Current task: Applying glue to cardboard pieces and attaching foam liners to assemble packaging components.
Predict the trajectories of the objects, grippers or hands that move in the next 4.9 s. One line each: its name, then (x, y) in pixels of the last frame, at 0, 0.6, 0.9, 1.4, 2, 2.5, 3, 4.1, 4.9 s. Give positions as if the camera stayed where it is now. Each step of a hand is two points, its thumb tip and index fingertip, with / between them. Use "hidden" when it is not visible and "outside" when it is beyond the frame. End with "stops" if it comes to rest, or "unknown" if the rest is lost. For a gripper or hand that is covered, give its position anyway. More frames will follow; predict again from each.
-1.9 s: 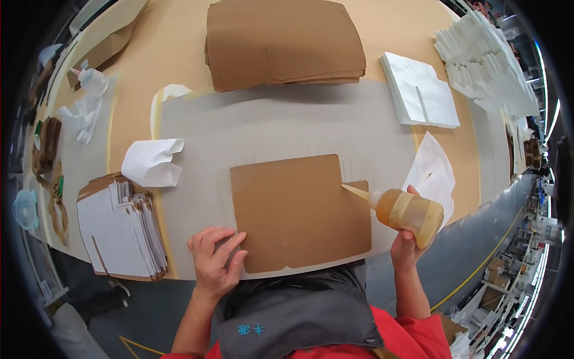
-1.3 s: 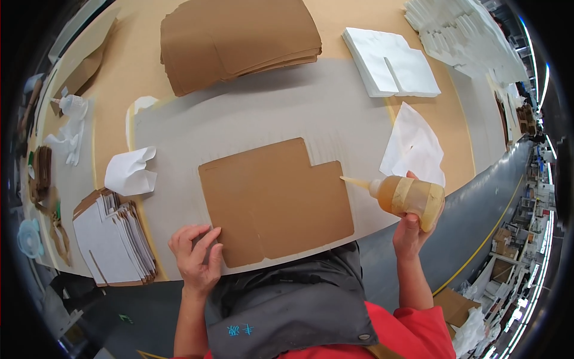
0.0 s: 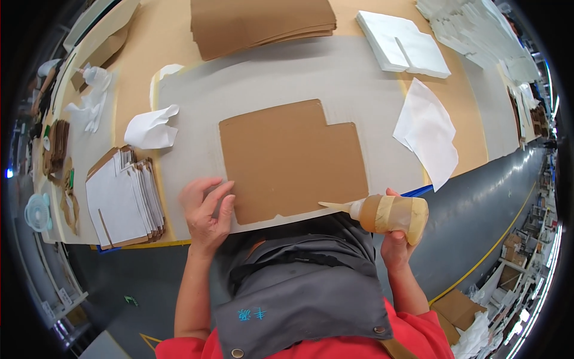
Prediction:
amber glue squeeze bottle: (390, 215) (385, 177) (345, 177) (352, 171) (358, 191) (387, 200) (344, 152) (318, 202) (297, 103)
left hand: (229, 196)/(228, 185) (233, 197)/(230, 185) (239, 202)/(235, 188) (242, 204)/(236, 188) (237, 201)/(234, 186) (237, 199)/(233, 185) (239, 201)/(231, 186) (231, 195)/(227, 181) (217, 196)/(210, 179)
right hand: (397, 236)/(408, 199) (409, 198)/(389, 154) (333, 215)/(371, 152) (338, 210)/(372, 152) (357, 216)/(379, 166) (380, 240)/(398, 179) (352, 164)/(366, 125) (324, 220)/(335, 171) (311, 98)/(308, 85)

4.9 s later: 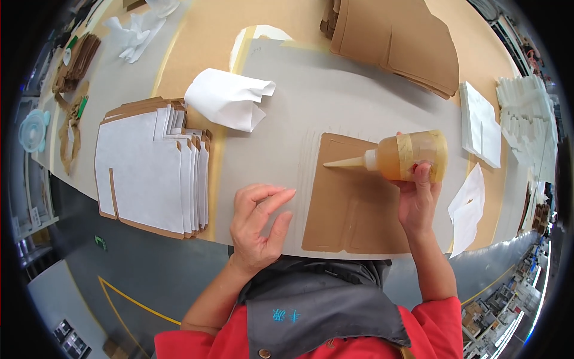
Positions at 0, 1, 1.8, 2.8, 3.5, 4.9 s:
amber glue squeeze bottle: (407, 157) (506, 216) (499, 215) stops
white slotted liner sheet: (467, 208) (467, 208) (469, 215) (406, 249) (355, 258) (365, 247)
left hand: (287, 212)/(290, 193) (261, 199)/(265, 183) (449, 202)/(462, 174) (394, 242)/(385, 215) (323, 273)/(323, 263) (315, 249)/(328, 231)
right hand: (426, 165)/(414, 139) (511, 211)/(499, 197) (476, 186)/(475, 182) (430, 266)/(429, 251) (394, 285)/(402, 272) (405, 255)/(411, 235)

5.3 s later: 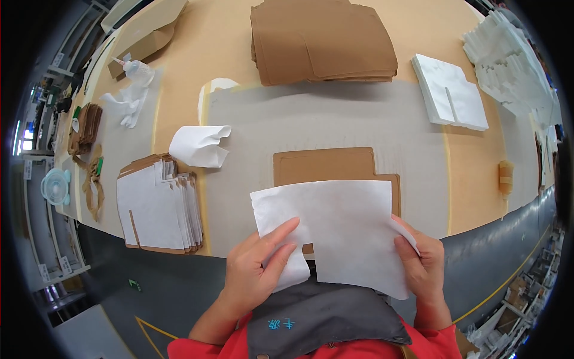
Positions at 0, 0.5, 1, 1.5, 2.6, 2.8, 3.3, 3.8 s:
white slotted liner sheet: (332, 232) (337, 219) (337, 206) (337, 201) stops
left hand: (289, 246)/(293, 221) (299, 225)/(300, 199) (298, 209)/(299, 182) (299, 204)/(299, 177) (298, 205)/(297, 179) (299, 204)/(298, 179) (301, 205)/(299, 181) (304, 205)/(303, 178)
right hand: (393, 238)/(391, 214) (391, 216)/(383, 196) (390, 202)/(385, 177) (388, 197)/(383, 174) stops

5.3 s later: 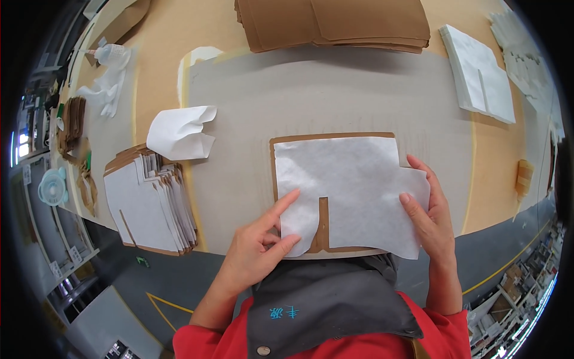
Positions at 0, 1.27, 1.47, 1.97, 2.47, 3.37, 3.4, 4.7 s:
left hand: (297, 240)/(290, 192) (298, 255)/(298, 238) (286, 259)/(286, 231) (362, 188)/(384, 160) (356, 189)/(383, 169) (369, 216)/(393, 199) (370, 217)/(394, 199) (311, 215)/(350, 207)
right hand: (403, 196)/(409, 159) (402, 195)/(408, 158) (405, 200)/(414, 161) (401, 203)/(413, 167) (402, 207)/(413, 171) (404, 218)/(420, 184) (404, 220)/(420, 186) (411, 243)/(406, 233)

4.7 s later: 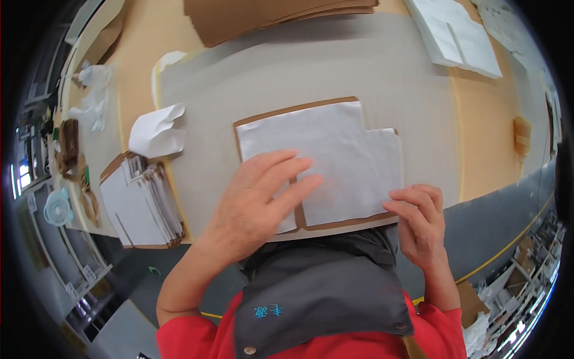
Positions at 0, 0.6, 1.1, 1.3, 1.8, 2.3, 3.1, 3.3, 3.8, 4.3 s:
white slotted liner sheet: (321, 166) (313, 169) (307, 168) (303, 168) (309, 168) (314, 167) stops
left hand: (278, 194)/(315, 180) (259, 237)/(258, 223) (275, 243)/(272, 228) (275, 243)/(271, 227) (271, 225)/(275, 214) (269, 228)/(272, 218) (272, 229)/(273, 224) (272, 231)/(273, 226) (286, 241)/(288, 225) (286, 242)/(289, 229)
right hand: (399, 216)/(388, 204) (295, 234)/(285, 220) (299, 212)/(289, 207) (297, 196)/(295, 190) (308, 225)/(302, 213) (307, 223)/(296, 216) (334, 224)/(321, 216) (341, 230)/(328, 219) (331, 236)/(315, 218) (334, 239)/(320, 221)

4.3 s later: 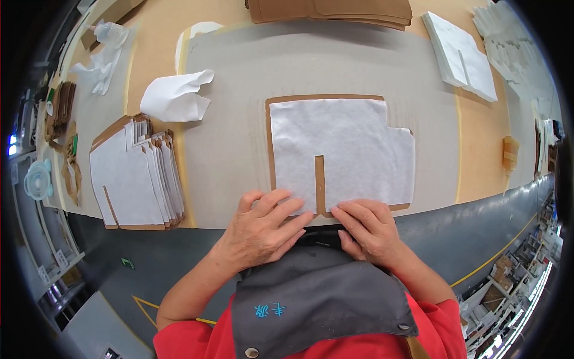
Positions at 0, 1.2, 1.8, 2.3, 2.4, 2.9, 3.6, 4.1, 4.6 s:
left hand: (299, 230)/(306, 215) (323, 157)/(316, 112) (319, 159)/(320, 118) (316, 194)/(304, 137) (314, 217)/(312, 161) (299, 241)/(307, 200) (287, 233)/(297, 201) (303, 230)/(301, 187) (351, 168)/(349, 120)
right hand: (346, 230)/(338, 209) (335, 156)/(338, 112) (342, 144)/(357, 101) (333, 202)/(344, 144) (329, 221)/(336, 161) unknown

